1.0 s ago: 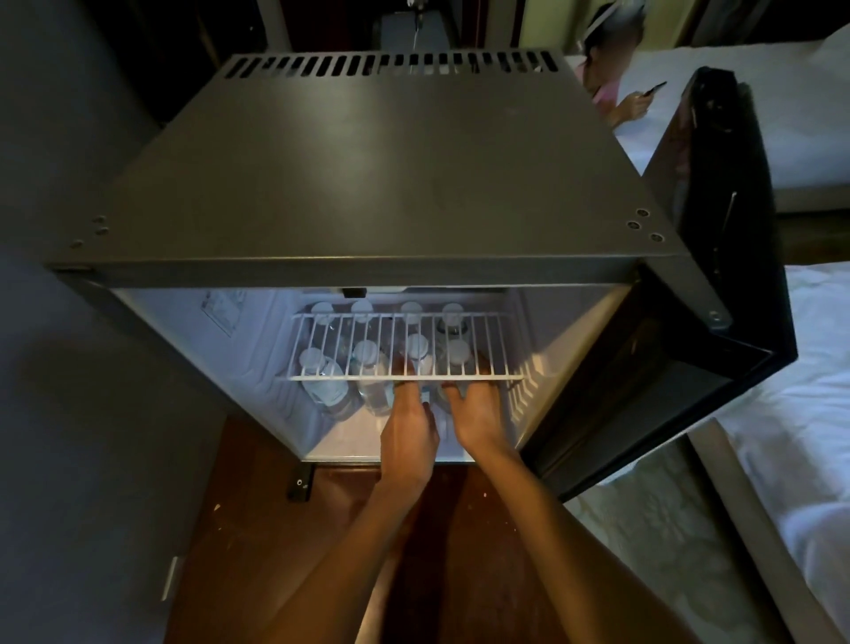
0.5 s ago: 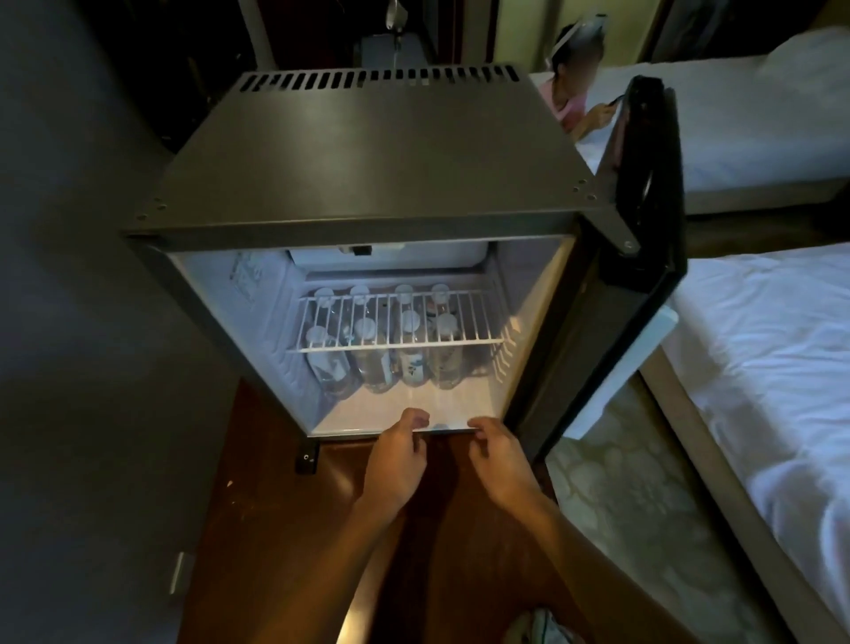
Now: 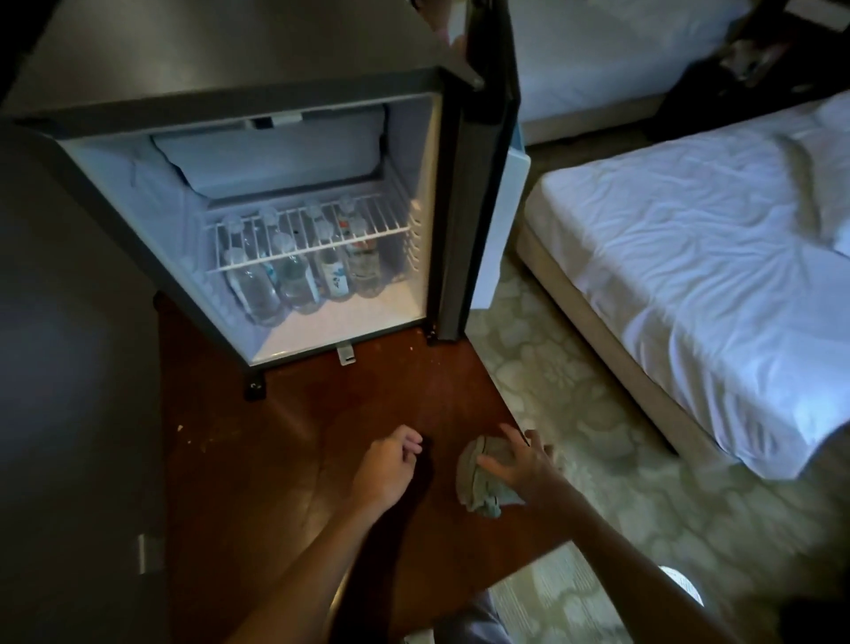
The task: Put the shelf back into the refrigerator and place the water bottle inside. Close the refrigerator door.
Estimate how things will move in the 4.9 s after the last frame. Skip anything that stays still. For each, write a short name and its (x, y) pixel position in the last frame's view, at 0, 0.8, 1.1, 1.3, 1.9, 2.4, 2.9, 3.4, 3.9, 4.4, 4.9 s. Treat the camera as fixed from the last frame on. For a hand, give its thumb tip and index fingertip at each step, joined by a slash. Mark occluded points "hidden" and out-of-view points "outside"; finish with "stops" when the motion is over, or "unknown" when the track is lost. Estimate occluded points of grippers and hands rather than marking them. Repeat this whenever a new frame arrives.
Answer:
black mini-fridge door: (486, 179) (486, 179) (486, 179) (486, 179) (476, 179) (478, 181) (561, 191) (617, 304) (482, 378) (362, 354) (346, 303)
green striped cloth: (486, 475) (427, 478) (399, 472) (398, 438) (450, 351) (417, 398) (342, 521) (336, 531) outside stops
left hand: (409, 449)/(423, 442) (399, 486)/(383, 463) (375, 481)/(360, 445) (381, 444)/(362, 410) (450, 335)/(427, 305) (408, 383)/(376, 358) (336, 503)/(297, 493) (328, 512)/(305, 502) (362, 453)/(377, 435) (84, 455)/(91, 385) (85, 290)/(63, 253)
right hand: (480, 472)/(488, 442) (410, 489)/(415, 453) (366, 478)/(375, 435) (375, 437)/(373, 393) (531, 189)/(509, 152) (522, 198)/(506, 151) (551, 220)/(529, 181) (564, 294)/(579, 197) (406, 439)/(394, 267) (322, 343)/(252, 261) (228, 258)/(176, 192)

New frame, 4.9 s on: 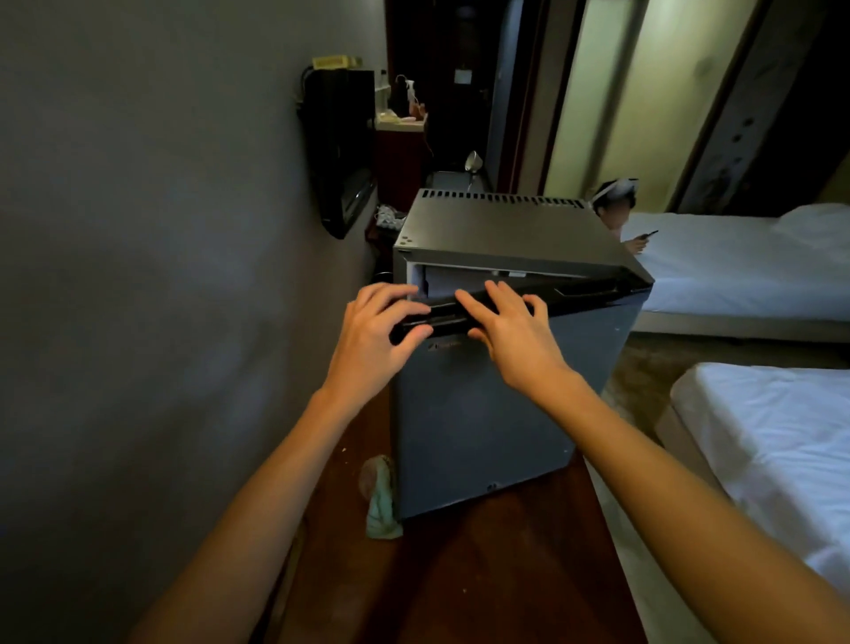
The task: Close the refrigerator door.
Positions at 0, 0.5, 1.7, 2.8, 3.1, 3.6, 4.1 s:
black mini-fridge door: (505, 396) (497, 380) (495, 395) (506, 398) (498, 383) (502, 358) (495, 353)
green striped cloth: (380, 497) (375, 502) (359, 535) (356, 513) stops
left hand: (429, 326)/(426, 309) (375, 469)/(390, 446) (353, 615)/(354, 589) (382, 465)/(382, 462) (418, 331)/(416, 283) (417, 282)/(412, 241) (417, 282)/(421, 245)
right hand: (476, 335)/(467, 296) (479, 326)/(466, 289) (487, 337)/(473, 296) (488, 331)/(469, 293) (485, 315)/(469, 283) (503, 278)/(509, 240) (510, 286)/(513, 254)

